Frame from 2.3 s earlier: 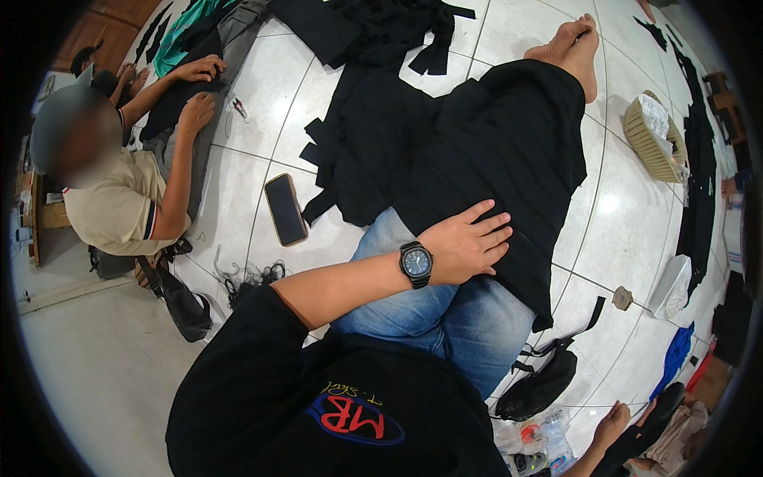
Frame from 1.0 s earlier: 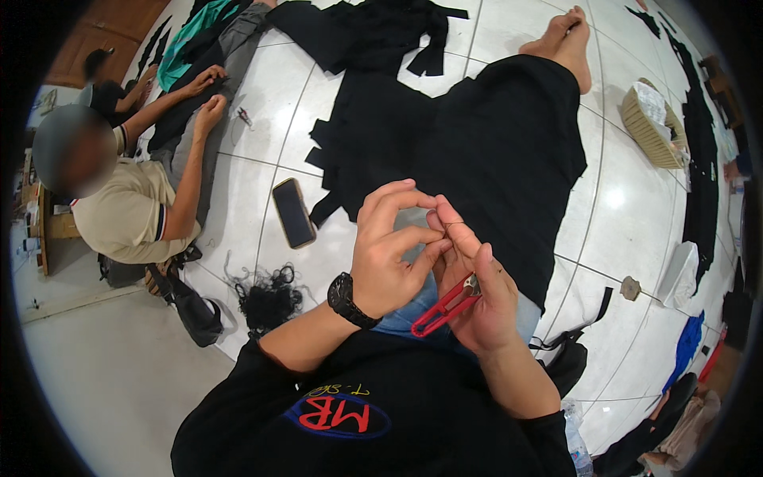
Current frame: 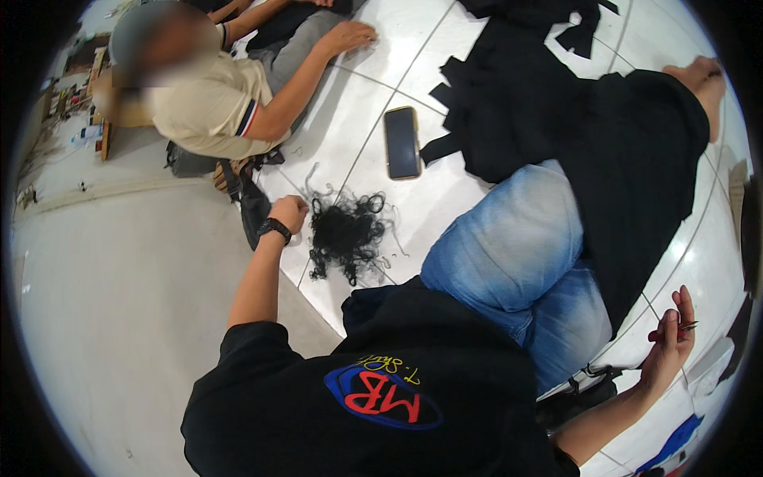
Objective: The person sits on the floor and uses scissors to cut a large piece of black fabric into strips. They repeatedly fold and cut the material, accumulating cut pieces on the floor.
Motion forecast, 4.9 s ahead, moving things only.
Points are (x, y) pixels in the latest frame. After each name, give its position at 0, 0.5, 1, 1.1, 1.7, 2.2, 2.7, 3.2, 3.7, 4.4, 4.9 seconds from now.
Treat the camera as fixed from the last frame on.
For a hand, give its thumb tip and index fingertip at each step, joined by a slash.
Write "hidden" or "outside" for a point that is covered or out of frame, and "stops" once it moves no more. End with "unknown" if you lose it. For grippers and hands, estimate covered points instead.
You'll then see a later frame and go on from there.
large black fabric panel: (632, 167) (632, 167) (631, 193) (636, 200) (649, 199) (647, 200) (644, 201) (642, 197) (644, 197) (635, 184) (635, 190)
red thread snips: (675, 329) (630, 327) (623, 340) (619, 340) (621, 343) (627, 337) (633, 343) (629, 342) (628, 356) hidden hidden
black thread: hidden hidden hidden hidden hidden hidden hidden hidden (633, 327) (621, 340) (612, 349)
left hand: (305, 211)/(305, 207) (495, 169)/(513, 146) (473, 144)/(496, 132) (510, 159)/(537, 149) (628, 322)/(625, 314) (639, 311)/(637, 305) (641, 312)/(641, 305) (638, 317)/(637, 310) (632, 329)/(643, 313) (609, 330)/(630, 304) (608, 324)/(630, 301)
right hand: (675, 308)/(681, 291) (638, 315)/(621, 324) (618, 326)/(611, 323) (617, 326)/(605, 325) (614, 329)/(610, 334) (622, 318)/(621, 318) (630, 322)/(629, 322) (633, 329)/(633, 328) (649, 345)/(646, 344) (622, 385)/(611, 397) (618, 360)/(621, 361)

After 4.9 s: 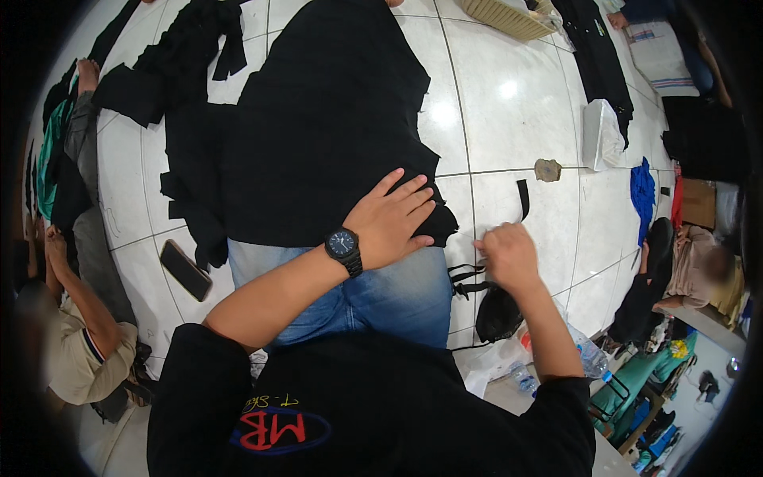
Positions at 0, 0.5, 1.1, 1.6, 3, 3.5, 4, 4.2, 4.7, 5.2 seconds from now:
red thread snips: hidden (501, 166) (535, 240) (515, 276) (515, 279) hidden hidden hidden hidden hidden
black thread: (470, 242) (509, 198) hidden hidden hidden (545, 229) (490, 217) (529, 233) (520, 186) (555, 237)
left hand: (430, 239)/(432, 203) (408, 232)/(415, 189) (410, 226)/(420, 195) (409, 228)/(414, 182) (383, 221)/(388, 182) (359, 206)/(371, 179) (360, 220)/(356, 181) (361, 220)/(361, 185) (360, 222)/(356, 179) (348, 214)/(350, 182)
right hand: (485, 244)/(489, 241) (484, 206)/(477, 192) (560, 206)/(537, 191) (507, 242)/(496, 264) (510, 239)/(504, 261) (553, 235)/(563, 242) (494, 225)/(505, 227) (533, 240)/(542, 244) (498, 199)/(505, 171) (564, 240)/(573, 249)

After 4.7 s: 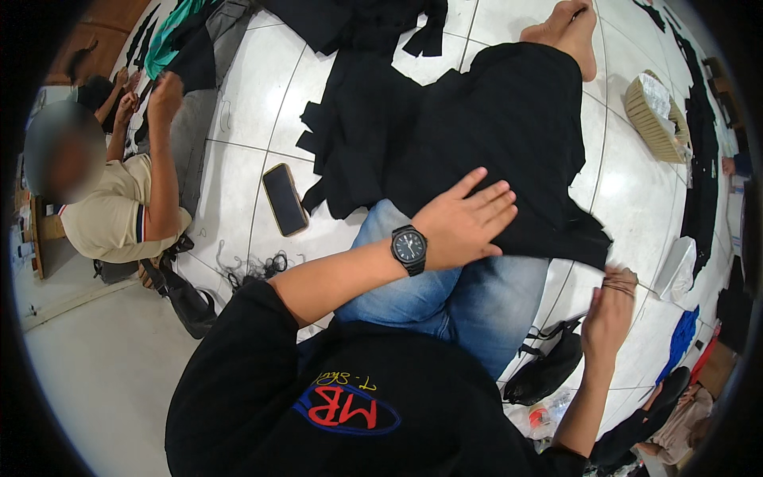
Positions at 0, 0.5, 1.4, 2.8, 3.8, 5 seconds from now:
large black fabric panel: (507, 150) (506, 155) (506, 154) (505, 143) (505, 143) (500, 178)
red thread snips: hidden hidden hidden (531, 303) (621, 256) (544, 308)
black thread: (618, 285) (611, 337) (604, 330) hidden (239, 302) hidden
left hand: (499, 252)/(514, 216) (491, 240)/(506, 215) (485, 240)/(501, 216) (459, 255)/(460, 222) (234, 310)/(235, 302) (379, 200)/(398, 188)
right hand: (598, 287)/(612, 268) (617, 343)/(619, 353) (605, 338)/(609, 346) (578, 253)/(541, 215) (620, 225)/(621, 210) (526, 307)/(527, 303)

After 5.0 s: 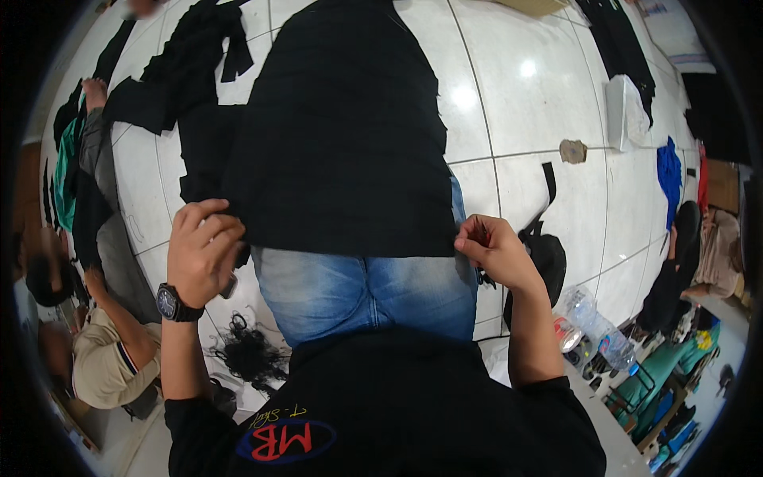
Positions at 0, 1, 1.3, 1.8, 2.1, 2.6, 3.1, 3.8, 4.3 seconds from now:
red thread snips: (479, 236) (469, 235) (475, 216) (482, 221) (484, 227) hidden hidden hidden (520, 252)
black thread: hidden hidden hidden hidden hidden hidden (501, 201) (516, 198) hidden
left hand: (234, 241)/(239, 223) (454, 196)/(449, 193) (455, 191)/(449, 186) (458, 191)/(451, 186) (462, 209)/(460, 180) (458, 243)/(462, 171) (445, 227)/(449, 186) (435, 228)/(436, 181) (425, 227)/(426, 172)
right hand: (457, 246)/(457, 241) (444, 229)/(448, 236) (447, 213)/(450, 212) (459, 208)/(459, 207) (493, 194)/(487, 195) (514, 239)/(510, 235) (480, 214)/(488, 207) (490, 210)/(499, 195) (523, 224)/(503, 242)

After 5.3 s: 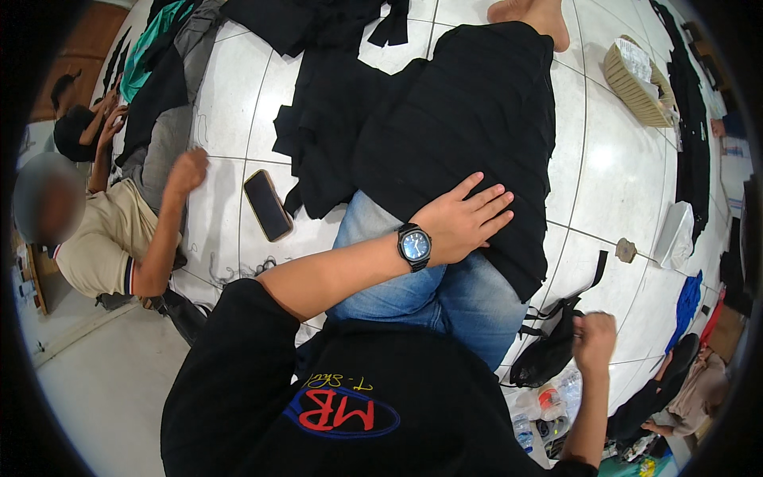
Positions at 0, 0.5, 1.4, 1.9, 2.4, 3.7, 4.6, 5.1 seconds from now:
large black fabric panel: (467, 145) (468, 137) (473, 140) (473, 140) (474, 140) (493, 148) (481, 142) (483, 142)
black thread: hidden (607, 267) (569, 299) hidden hidden hidden (599, 319) (612, 337)
left hand: (486, 241)/(510, 213) (494, 246)/(513, 211) (477, 233)/(497, 206) (489, 262)/(513, 236) (471, 230)/(485, 202) (445, 220)/(457, 146) (469, 222)/(490, 208) (470, 223)/(489, 210)
right hand: (578, 319)/(585, 328) (590, 270)/(597, 250) (567, 308)/(576, 317) (629, 313)/(624, 272) (602, 328)/(607, 338) (600, 336)/(604, 348) (584, 317)/(588, 325) (601, 336)/(605, 341)

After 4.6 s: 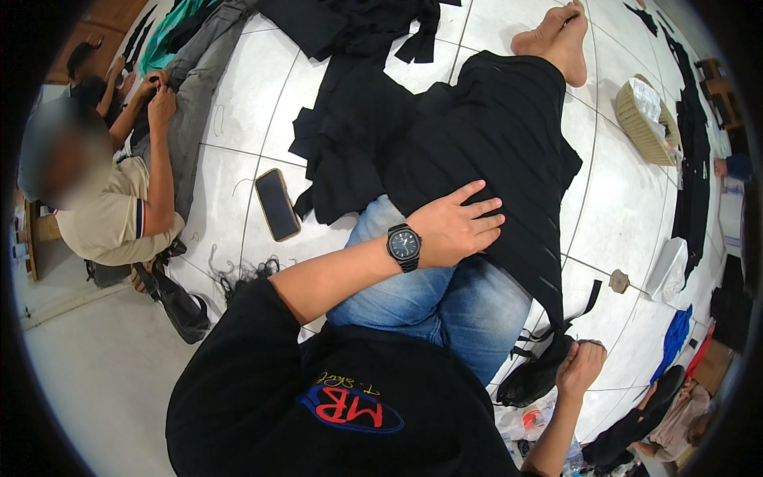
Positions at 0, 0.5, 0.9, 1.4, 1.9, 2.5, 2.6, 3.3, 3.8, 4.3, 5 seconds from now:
red thread snips: hidden hidden hidden hidden hidden (613, 336) (586, 310) (552, 300) (591, 279) (591, 287) (587, 279)
black thread: (589, 343) (600, 362) (605, 373) (608, 384) hidden hidden hidden (247, 251) hidden hidden hidden
right hand: (575, 341)/(578, 349) (589, 361)/(593, 366) (593, 373)/(596, 377) (599, 382)/(602, 387) (622, 437)/(615, 443) (643, 319)/(626, 311) (621, 285)/(600, 262) (579, 268)/(537, 237) (613, 248)/(599, 231) (605, 252)/(594, 239) (594, 255)/(591, 244)

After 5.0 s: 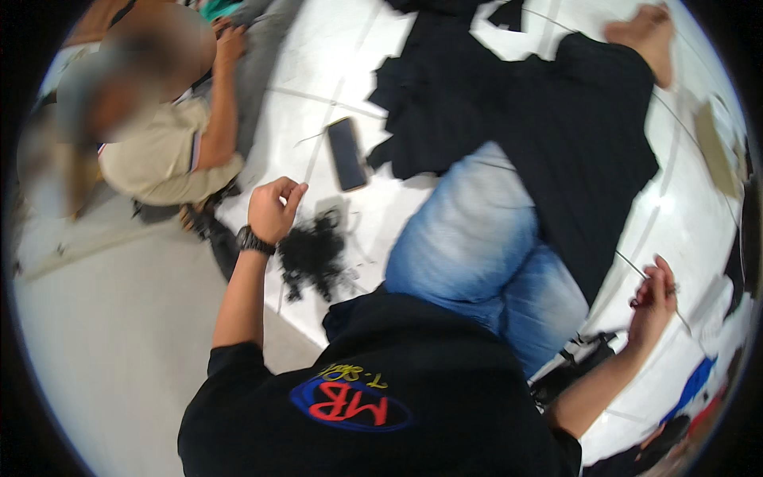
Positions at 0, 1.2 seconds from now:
large black fabric panel: (578, 143) (607, 137)
red thread snips: (646, 293) (678, 287)
left hand: (303, 191)/(298, 187) (370, 74)/(404, 36)
right hand: (659, 270)/(657, 257) (672, 258)/(673, 262)

